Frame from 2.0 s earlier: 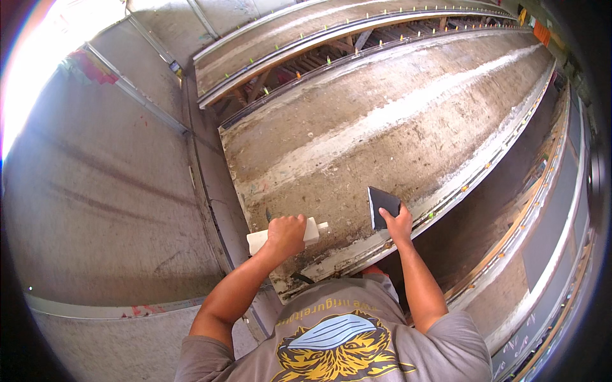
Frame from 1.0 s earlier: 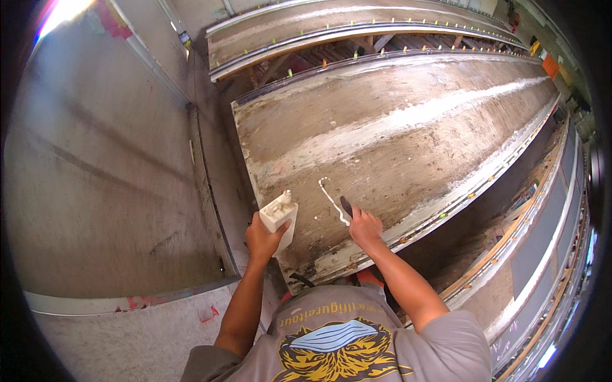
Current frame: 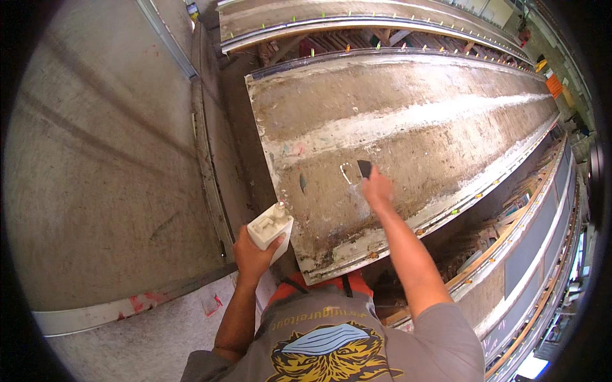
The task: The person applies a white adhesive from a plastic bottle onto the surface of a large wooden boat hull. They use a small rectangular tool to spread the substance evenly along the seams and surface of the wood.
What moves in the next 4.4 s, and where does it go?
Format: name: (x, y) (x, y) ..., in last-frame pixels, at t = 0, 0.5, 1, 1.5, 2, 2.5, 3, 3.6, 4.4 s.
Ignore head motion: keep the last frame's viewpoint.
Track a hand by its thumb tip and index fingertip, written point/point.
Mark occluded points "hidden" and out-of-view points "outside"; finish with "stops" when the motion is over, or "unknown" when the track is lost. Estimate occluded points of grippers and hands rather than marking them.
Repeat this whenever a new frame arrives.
white plastic glue bottle: (272, 230) (259, 232) (256, 236) (253, 240) (255, 241) (263, 238) (271, 237) stops
dark rectangular scraper: (366, 172) (347, 161) (288, 186) (358, 153) (287, 169) (359, 162) (329, 212) (324, 219) (329, 215)
left hand: (282, 238)/(259, 225) (269, 240)/(249, 229) (267, 243)/(247, 231) (264, 248)/(243, 234) (265, 248)/(247, 234) (271, 246)/(252, 233) (282, 246)/(263, 229) stops
right hand: (368, 182)/(373, 172) (343, 173)/(348, 166) (293, 192)/(297, 181) (356, 165)/(362, 156) (291, 178)/(292, 169) (359, 161)/(363, 153) (335, 217)/(330, 205) (325, 224)/(324, 211) (332, 227)/(333, 217)

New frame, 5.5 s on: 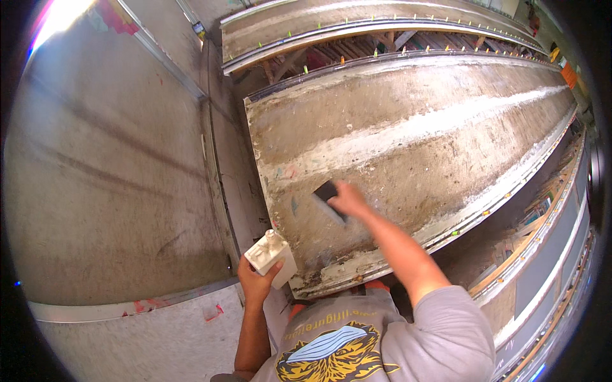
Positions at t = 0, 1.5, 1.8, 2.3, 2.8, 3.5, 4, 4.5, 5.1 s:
white plastic glue bottle: (272, 257) (291, 255) (290, 255) (286, 249) (300, 245) (426, 194) (434, 185) (427, 179) (406, 147)
dark rectangular scraper: (330, 199) (327, 240) (398, 208) (399, 212) (408, 214) (467, 199) (468, 198) (469, 199) (466, 203)
left hand: (282, 261)/(263, 247) (301, 259)/(280, 247) (297, 254)/(278, 242) (290, 249)/(273, 234) (307, 246)/(289, 230) (430, 207)/(416, 185) (446, 198)/(439, 177) (439, 192)/(433, 172) (420, 157)/(411, 138)
right hand: (331, 204)/(334, 191) (336, 236)/(343, 225) (391, 209)/(398, 201) (393, 212)/(401, 205) (405, 215)/(412, 206) (469, 198)/(473, 195) (471, 197)/(473, 195) (471, 198)/(474, 195) (469, 202)/(472, 200)

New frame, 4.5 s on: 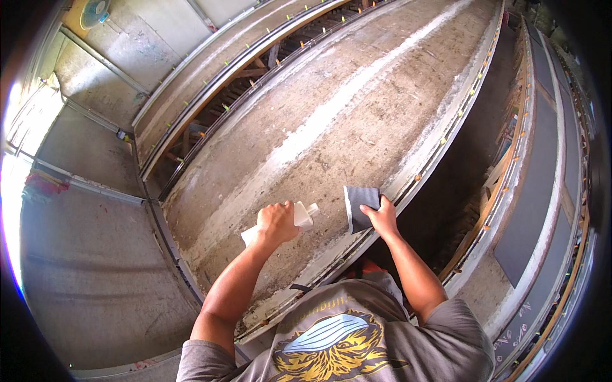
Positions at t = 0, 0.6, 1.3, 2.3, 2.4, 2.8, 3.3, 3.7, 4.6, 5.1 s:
white plastic glue bottle: (278, 224) (251, 202) (238, 274) (226, 284) (228, 284) (236, 283) (240, 275) (230, 278) (238, 277) (253, 264)
dark rectangular scraper: (361, 207) (361, 212) (297, 236) (280, 263) (296, 251) (345, 183) (313, 175) (266, 211) (258, 236) (330, 157)
left hand: (299, 229)/(286, 212) (271, 203)/(255, 190) (245, 276)/(231, 272) (233, 288)/(220, 280) (235, 288)/(222, 280) (243, 287)/(231, 280) (248, 280)/(234, 273) (238, 282)/(224, 276) (245, 281)/(231, 275) (261, 268)/(246, 264)
right hand: (363, 206)/(369, 199) (362, 211)/(370, 204) (298, 245)/(291, 232) (284, 264)/(283, 251) (298, 251)/(301, 238) (345, 194)/(348, 186) (314, 189)/(313, 176) (276, 218)/(274, 206) (259, 236)/(263, 223) (333, 156)/(336, 147)

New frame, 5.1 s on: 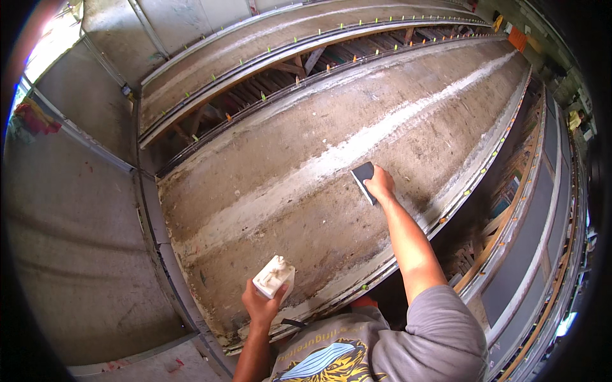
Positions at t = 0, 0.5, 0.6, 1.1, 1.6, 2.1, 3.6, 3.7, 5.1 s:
white plastic glue bottle: (275, 279) (294, 265) (299, 261) (306, 264) (279, 285) (282, 283) (259, 318) (256, 321) (281, 302)
dark rectangular scraper: (364, 180) (296, 226) (302, 217) (361, 169) (341, 246) (308, 263) (260, 269) (251, 279) (395, 211)
left hand: (286, 285)/(266, 277) (306, 271)/(285, 263) (310, 268)/(289, 260) (318, 270)/(295, 264) (291, 291)/(271, 281) (293, 290)/(274, 279) (272, 320)/(252, 320) (270, 322)/(250, 322) (294, 308)/(272, 300)
right hand: (368, 181)/(372, 173) (307, 232)/(307, 221) (308, 223)/(312, 214) (363, 176)/(364, 171) (342, 247)/(347, 237) (319, 271)/(317, 257) (260, 275)/(254, 265) (258, 278)/(253, 270) (393, 211)/(396, 204)

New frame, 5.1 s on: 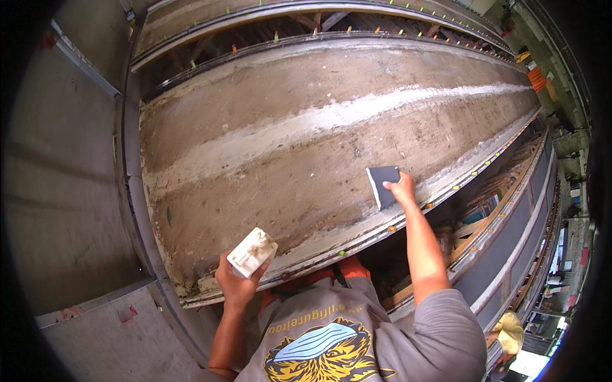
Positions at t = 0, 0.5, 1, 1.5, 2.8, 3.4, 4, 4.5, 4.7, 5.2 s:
white plastic glue bottle: (252, 254) (314, 228) (348, 210) (350, 206) (414, 156) (407, 153) (401, 141) (379, 129) (393, 145) (374, 124)
dark rectangular scraper: (383, 185) (392, 149) (392, 148) (384, 170) (438, 173) stops
left hand: (266, 263)/(242, 250) (330, 232)/(302, 225) (363, 215)/(335, 208) (364, 216)/(340, 204) (423, 172)/(417, 151) (417, 169)/(414, 150) (409, 155)/(408, 139) (391, 141)/(385, 122) (405, 157)/(399, 138) (388, 136)/(384, 119)
right hand: (382, 184)/(386, 178) (388, 146)/(390, 143) (390, 147)/(394, 144) (387, 170)/(392, 165) (439, 172)/(443, 177) stops

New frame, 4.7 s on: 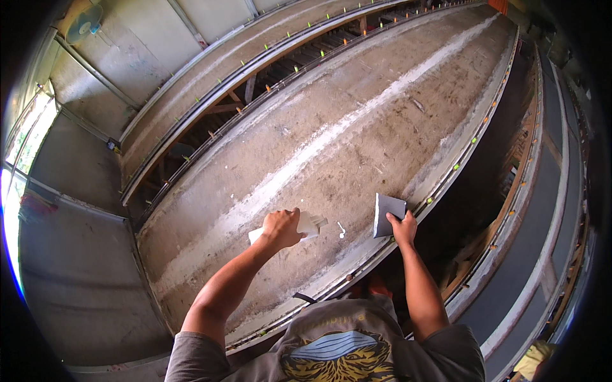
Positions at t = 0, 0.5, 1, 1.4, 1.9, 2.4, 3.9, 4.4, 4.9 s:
white plastic glue bottle: (283, 230) (266, 213) (265, 261) (238, 298) (235, 306) (235, 304) (244, 314) (225, 324) (236, 317)
dark rectangular scraper: (388, 214) (386, 216) (347, 217) (297, 256) (317, 196) (318, 195) (266, 225) (274, 270) (301, 249)
left hand: (303, 235)/(292, 217) (288, 215)/(278, 200) (276, 270)/(256, 255) (245, 302)/(229, 294) (242, 310)/(227, 306) (243, 309)/(228, 305) (252, 316)/(236, 310) (233, 326)/(221, 322) (246, 322)/(232, 315)
right hand: (387, 214)/(399, 215) (385, 216)/(397, 216) (343, 232)/(344, 219) (300, 253)/(306, 243) (317, 207)/(318, 197) (316, 194)/(323, 187) (271, 236)/(262, 231) (276, 269)/(283, 262) (302, 247)/(311, 241)

